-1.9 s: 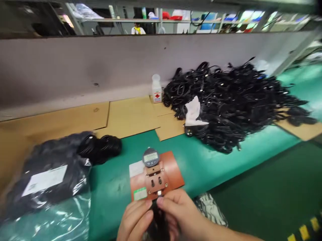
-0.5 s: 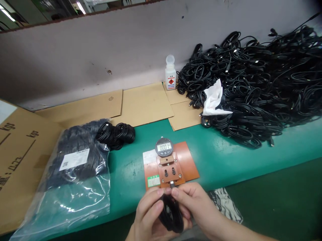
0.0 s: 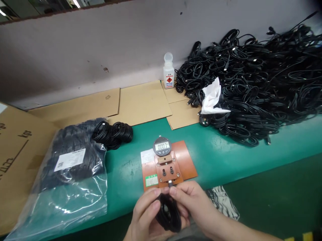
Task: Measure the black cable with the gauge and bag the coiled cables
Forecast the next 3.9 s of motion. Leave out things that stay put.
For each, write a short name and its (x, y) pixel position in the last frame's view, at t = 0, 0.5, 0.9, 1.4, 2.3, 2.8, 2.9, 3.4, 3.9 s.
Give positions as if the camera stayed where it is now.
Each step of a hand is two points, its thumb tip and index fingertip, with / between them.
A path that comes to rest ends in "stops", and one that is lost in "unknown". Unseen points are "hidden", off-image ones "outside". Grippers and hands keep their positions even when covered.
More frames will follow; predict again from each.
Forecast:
coiled black cable: (169, 212) (168, 210) (168, 208) (168, 207) (168, 207) (168, 209) (170, 221) (172, 233) (173, 212)
left hand: (172, 219)/(155, 203) (175, 214)/(156, 196) (176, 212)/(156, 192) (178, 208)/(158, 190) (178, 209)/(157, 190) (182, 214)/(160, 195) (181, 221)/(161, 204) (179, 225)/(161, 214) (185, 216)/(165, 198)
right hand: (169, 186)/(183, 212) (170, 183)/(183, 209) (170, 182)/(180, 207) (170, 180)/(180, 206) (170, 181)/(183, 208) (169, 186)/(181, 209) (168, 196)/(177, 210) (169, 209)/(179, 222) (171, 191)/(184, 212)

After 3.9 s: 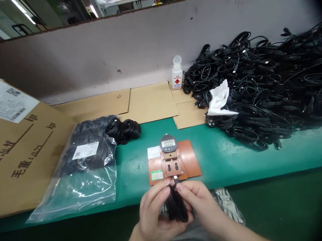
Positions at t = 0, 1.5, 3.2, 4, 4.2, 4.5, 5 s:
coiled black cable: (176, 204) (173, 197) (100, 146) (122, 230) (115, 220) (110, 210) (120, 217)
bunch of coiled black cables: (131, 129) (131, 129) (131, 129) (130, 131) (136, 128) (130, 131) (139, 209)
left hand: (188, 209)/(170, 189) (183, 203)/(165, 182) (114, 154)/(95, 129) outside/(123, 197) outside/(117, 190) (110, 227)/(109, 183) (115, 226)/(124, 186)

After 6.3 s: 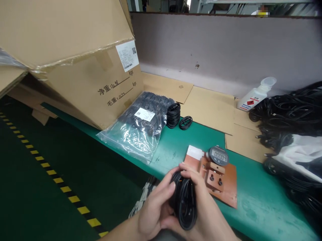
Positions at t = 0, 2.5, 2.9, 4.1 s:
coiled black cable: (177, 193) hidden (131, 200) (125, 153)
bunch of coiled black cables: (187, 202) hidden (137, 202) (130, 149)

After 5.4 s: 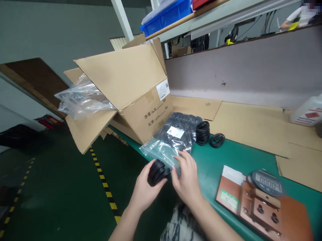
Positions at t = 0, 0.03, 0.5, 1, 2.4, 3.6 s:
coiled black cable: (155, 171) (156, 169) (158, 165) (158, 155) (170, 154) (174, 151)
bunch of coiled black cables: (162, 174) (162, 172) (164, 167) (164, 156) (176, 157) (180, 155)
left hand: (164, 177)/(156, 160) (163, 176)/(156, 159) (165, 171)/(158, 155) (165, 158)/(157, 145) (173, 164)/(181, 155) (209, 128)/(206, 112)
right hand: (176, 167)/(174, 158) (176, 167)/(174, 160) (174, 164)/(172, 165) (173, 166)/(169, 165) (180, 172)/(176, 175) (182, 174)/(180, 175)

